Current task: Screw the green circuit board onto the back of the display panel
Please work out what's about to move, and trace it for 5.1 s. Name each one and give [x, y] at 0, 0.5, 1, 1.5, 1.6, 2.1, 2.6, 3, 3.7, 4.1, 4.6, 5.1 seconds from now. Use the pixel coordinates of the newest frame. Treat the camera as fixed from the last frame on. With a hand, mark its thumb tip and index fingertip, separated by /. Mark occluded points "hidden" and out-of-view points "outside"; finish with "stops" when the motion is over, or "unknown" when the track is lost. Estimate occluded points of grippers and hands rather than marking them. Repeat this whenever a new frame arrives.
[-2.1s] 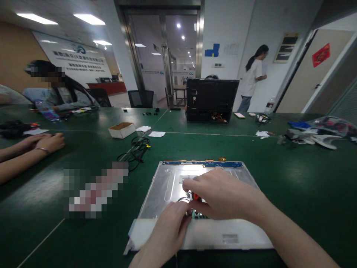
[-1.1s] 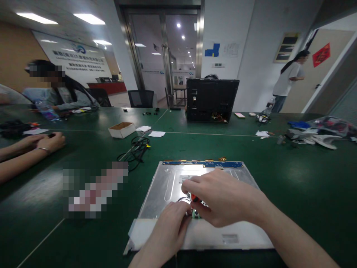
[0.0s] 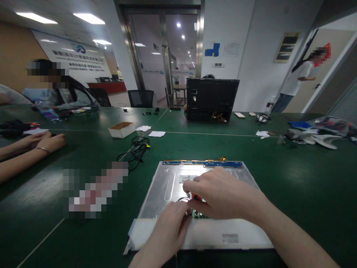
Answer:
right hand: [193, 203]/[193, 198] [187, 210]/[193, 199] [194, 207]/[192, 201] [195, 205]/[192, 199] [195, 206]/[192, 200] [194, 204]/[193, 198] [192, 207]/[192, 198] [196, 205]/[192, 198] [195, 205]/[192, 198] [192, 205]/[191, 196] [190, 208]/[192, 197] [194, 205]/[191, 198]

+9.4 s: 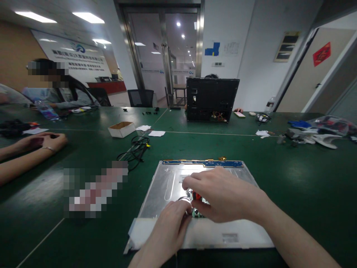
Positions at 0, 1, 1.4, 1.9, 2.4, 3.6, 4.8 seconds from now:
right hand: [196, 202]/[190, 195] [189, 207]/[193, 197] [197, 201]/[192, 196] [193, 202]/[193, 195] [191, 207]/[193, 195] [193, 203]/[192, 195] [197, 203]/[193, 198]

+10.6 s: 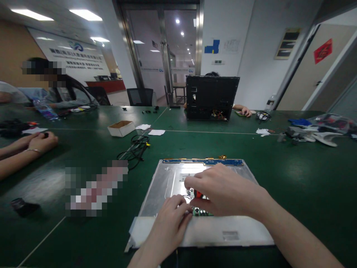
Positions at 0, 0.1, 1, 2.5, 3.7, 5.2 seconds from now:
orange-handled screwdriver: [197, 194] [200, 193] [226, 168] [240, 168] stops
left hand: [187, 214]/[191, 215] [187, 214]/[192, 215] [180, 193]/[182, 188] [220, 181]/[222, 182] [214, 174]/[215, 177] [224, 189]/[221, 188]
right hand: [196, 200]/[193, 194] [196, 200]/[195, 193] [230, 168]/[227, 165] [243, 166]/[240, 167] stops

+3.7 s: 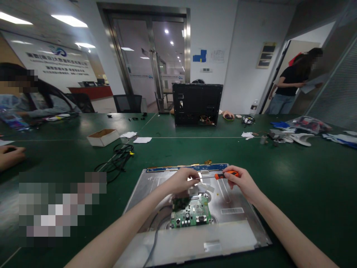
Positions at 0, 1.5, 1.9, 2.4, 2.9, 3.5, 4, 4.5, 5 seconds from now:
orange-handled screwdriver: [221, 176] [222, 175] [222, 175] [222, 175] [228, 174] [210, 170] [210, 176] stops
left hand: [199, 182]/[200, 184] [208, 197]/[205, 196] [207, 194]/[205, 194] [206, 191]/[206, 194] [206, 200]/[208, 197] stops
right hand: [223, 174]/[223, 174] [224, 174]/[224, 174] [224, 174]/[224, 174] [225, 172]/[225, 172] [229, 166]/[234, 166] [206, 174]/[209, 166] [210, 181]/[209, 176] [209, 181]/[207, 177] [207, 179]/[206, 171]

